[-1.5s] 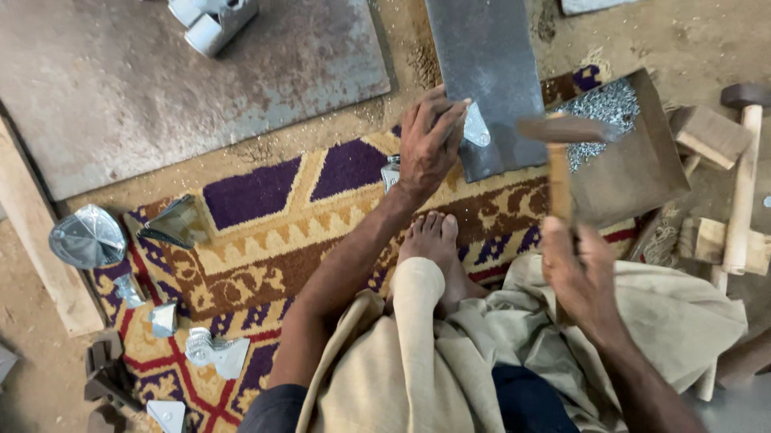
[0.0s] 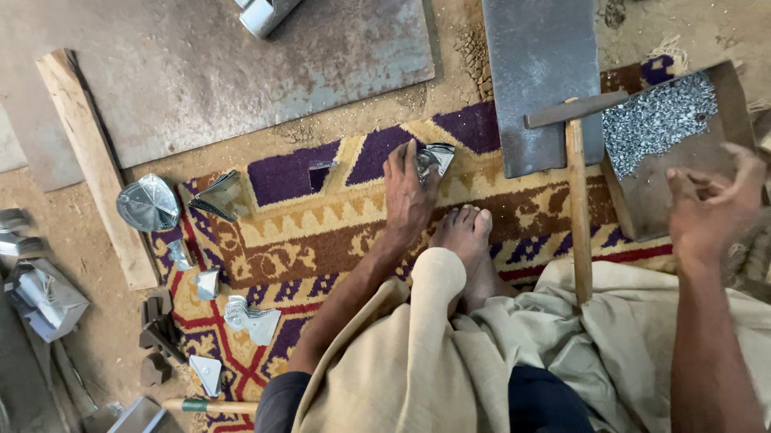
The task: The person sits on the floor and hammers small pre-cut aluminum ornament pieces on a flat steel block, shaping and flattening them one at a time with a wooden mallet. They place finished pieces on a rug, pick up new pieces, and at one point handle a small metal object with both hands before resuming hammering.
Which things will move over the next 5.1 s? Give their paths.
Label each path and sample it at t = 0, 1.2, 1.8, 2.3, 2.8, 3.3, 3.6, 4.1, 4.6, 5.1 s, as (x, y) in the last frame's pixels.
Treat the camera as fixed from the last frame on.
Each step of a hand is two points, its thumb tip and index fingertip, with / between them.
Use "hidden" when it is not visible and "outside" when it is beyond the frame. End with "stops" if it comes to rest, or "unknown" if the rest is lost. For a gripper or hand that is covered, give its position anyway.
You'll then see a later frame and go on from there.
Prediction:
hammer with wooden handle and narrow steel head: (578, 186) (604, 202) (580, 193) (677, 233) (579, 191) (577, 190) (577, 190) (577, 190) (606, 203) (578, 204)
small triangular aluminum corner piece: (429, 160) (529, 112) (529, 119) (523, 115) (477, 112) (466, 119) (477, 119) (497, 112) (529, 122) (528, 125)
left hand: (437, 167)/(411, 141) (514, 105)/(511, 96) (517, 116)/(515, 110) (509, 108)/(506, 100) (468, 103)/(475, 77) (458, 113)/(460, 113) (468, 111)/(468, 106) (482, 109)/(479, 103) (516, 114)/(510, 101) (516, 119)/(514, 112)
right hand: (673, 169)/(729, 143) (604, 218)/(589, 245) (584, 222)/(582, 236) (611, 247)/(608, 258) (608, 179)/(568, 206) (660, 132)/(665, 132) (598, 150)/(608, 146) (559, 183)/(605, 166) (602, 219)/(588, 244) (578, 222)/(578, 231)

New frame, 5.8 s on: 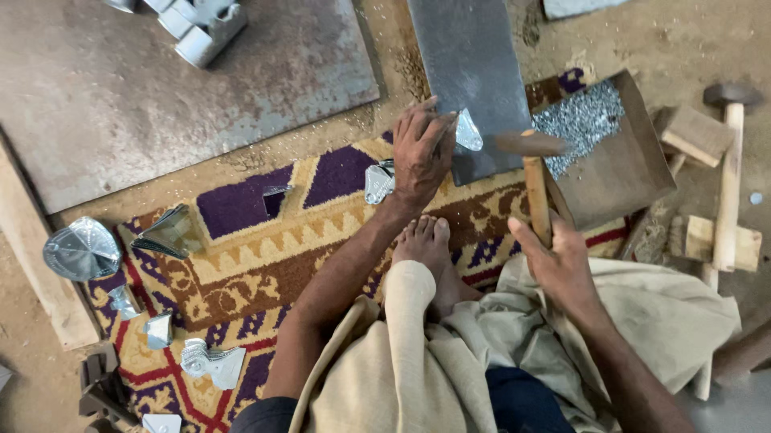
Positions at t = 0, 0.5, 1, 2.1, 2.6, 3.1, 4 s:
hammer with wooden handle and narrow steel head: (537, 198) (530, 200) (517, 189) (517, 189) (517, 189) (517, 189) (560, 198)
small triangular aluminum corner piece: (467, 130) (464, 129) (249, 196) hidden hidden hidden hidden
small triangular aluminum corner piece: hidden hidden hidden (369, 179) (392, 167) (417, 137) (469, 130)
left hand: (455, 126)/(455, 117) (453, 121)/(452, 110) (241, 173)/(232, 166) (366, 177)/(354, 160) (381, 163)/(382, 156) (401, 137)/(402, 129) (456, 125)/(455, 123)
right hand: (522, 225)/(527, 237) (530, 219)/(527, 236) (551, 175)/(537, 199) (587, 155)/(589, 156) (570, 150)/(597, 134) (495, 181)/(546, 140) (565, 232)/(550, 250)

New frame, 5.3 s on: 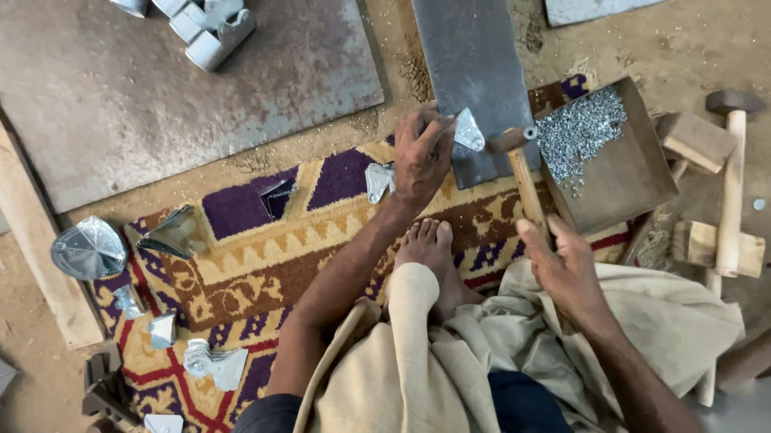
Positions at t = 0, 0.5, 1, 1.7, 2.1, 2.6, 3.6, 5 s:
hammer with wooden handle and narrow steel head: (529, 196) (526, 206) (526, 194) (526, 194) (526, 194) (537, 181) (527, 179) (527, 179)
small triangular aluminum corner piece: (467, 130) (467, 130) (442, 146) (447, 158) (451, 150) (459, 147) (444, 173) (450, 125)
left hand: (453, 128)/(450, 122) (449, 126)/(447, 120) (440, 134)/(434, 117) (443, 149)/(443, 130) (443, 151)/(447, 127) (448, 147)/(437, 137) (438, 168)/(442, 142) (435, 119)/(433, 114)
right hand: (529, 230)/(530, 242) (527, 230)/(529, 252) (567, 149)/(580, 144) (584, 164)/(589, 160) (548, 207)/(536, 210) (547, 234)/(547, 258) (575, 158)/(586, 149) (514, 182)/(560, 157)

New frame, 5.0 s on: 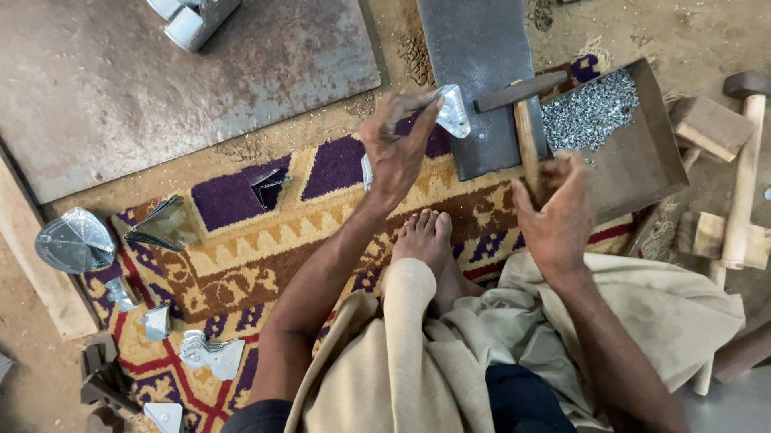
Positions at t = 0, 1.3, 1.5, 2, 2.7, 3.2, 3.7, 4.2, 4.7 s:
hammer with wooden handle and narrow steel head: (530, 166) (551, 191) (580, 183) (533, 181) (525, 189) (525, 189) (525, 189) (525, 189) (563, 183)
small triangular aluminum corner piece: (452, 112) (472, 122) (472, 120) (442, 117) (251, 183) hidden hidden hidden hidden
small triangular aluminum corner piece: hidden hidden hidden hidden (373, 173) (373, 173) (379, 173) (388, 140) (473, 117)
left hand: (436, 106)/(434, 100) (457, 117)/(458, 103) (458, 122)/(456, 106) (427, 117)/(425, 106) (242, 180)/(230, 176) (273, 193)/(238, 172) (376, 164)/(371, 156) (377, 136)/(380, 129) (459, 108)/(456, 99)
right hand: (518, 174)/(568, 147) (540, 207)/(555, 219) (561, 215)/(549, 234) (533, 202)/(523, 227) (564, 172)/(558, 181) (581, 163)/(581, 161) (596, 174)/(619, 152) (487, 158)/(533, 99) (549, 206)/(548, 224)

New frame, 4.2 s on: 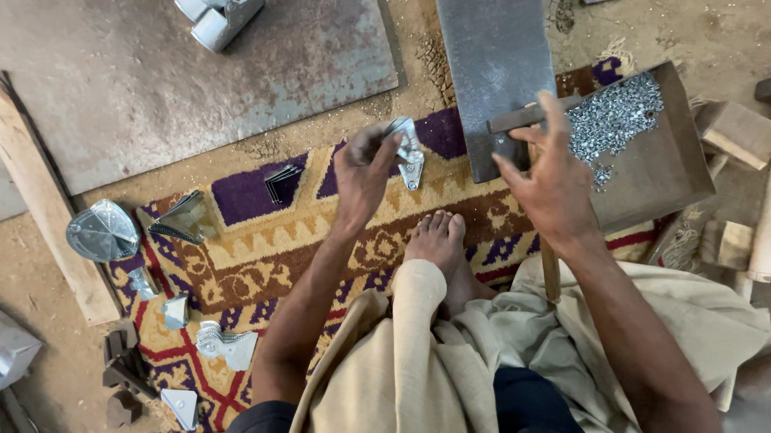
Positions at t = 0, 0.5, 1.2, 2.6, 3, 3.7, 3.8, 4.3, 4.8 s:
hammer with wooden handle and narrow steel head: (542, 198) (580, 187) (544, 197) (545, 191) (545, 191) (545, 191) (545, 191) (545, 191) (567, 201)
small triangular aluminum corner piece: (404, 141) (490, 119) (490, 123) (448, 140) (452, 147) (448, 128) (449, 125) (475, 119) (489, 124)
left hand: (393, 136)/(396, 129) (475, 110)/(473, 101) (479, 119)/(478, 111) (438, 129)/(435, 118) (446, 132)/(445, 118) (433, 124)/(432, 117) (434, 120)/(432, 113) (460, 114)/(458, 110) (476, 118)/(471, 117)
right hand: (503, 160)/(551, 102) (566, 211)/(564, 228) (550, 223)/(549, 234) (613, 114)/(626, 105) (607, 140)/(615, 136) (611, 148)/(612, 144) (559, 151)/(571, 146) (526, 191)/(567, 169) (571, 223)/(558, 248)

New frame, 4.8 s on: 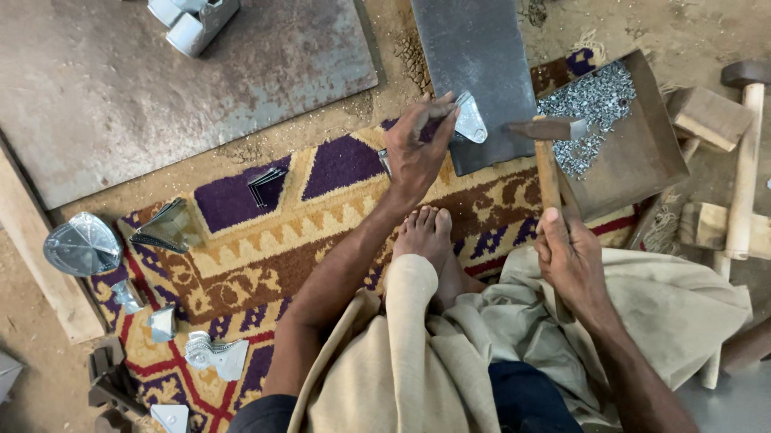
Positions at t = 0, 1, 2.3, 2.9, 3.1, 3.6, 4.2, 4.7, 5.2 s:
hammer with wooden handle and narrow steel head: (548, 189) (662, 194) (522, 177) stops
small triangular aluminum corner piece: (469, 118) (466, 112) (258, 179) hidden hidden hidden hidden hidden hidden
small triangular aluminum corner piece: hidden hidden (396, 166) (396, 166) (396, 166) (385, 163) (396, 164) (446, 173) (448, 172)
small nested stack of aluminum corner pieces: (265, 186) (265, 186) (261, 183) (259, 205) (258, 212) stops
left hand: (455, 112)/(451, 112) (452, 112)/(447, 106) (266, 182)/(237, 165) (308, 203)/(261, 171) (396, 174)/(352, 144) (397, 167)/(360, 136) (387, 160)/(383, 143) (436, 165)/(440, 152) (436, 162)/(441, 151)
right hand: (553, 210)/(542, 236) (607, 226)/(584, 232) (557, 174)/(541, 199) (581, 144)/(586, 140) (580, 143)/(586, 142) (597, 158)/(603, 156) (490, 143)/(500, 138) (456, 198)/(459, 175) (463, 192)/(459, 169)

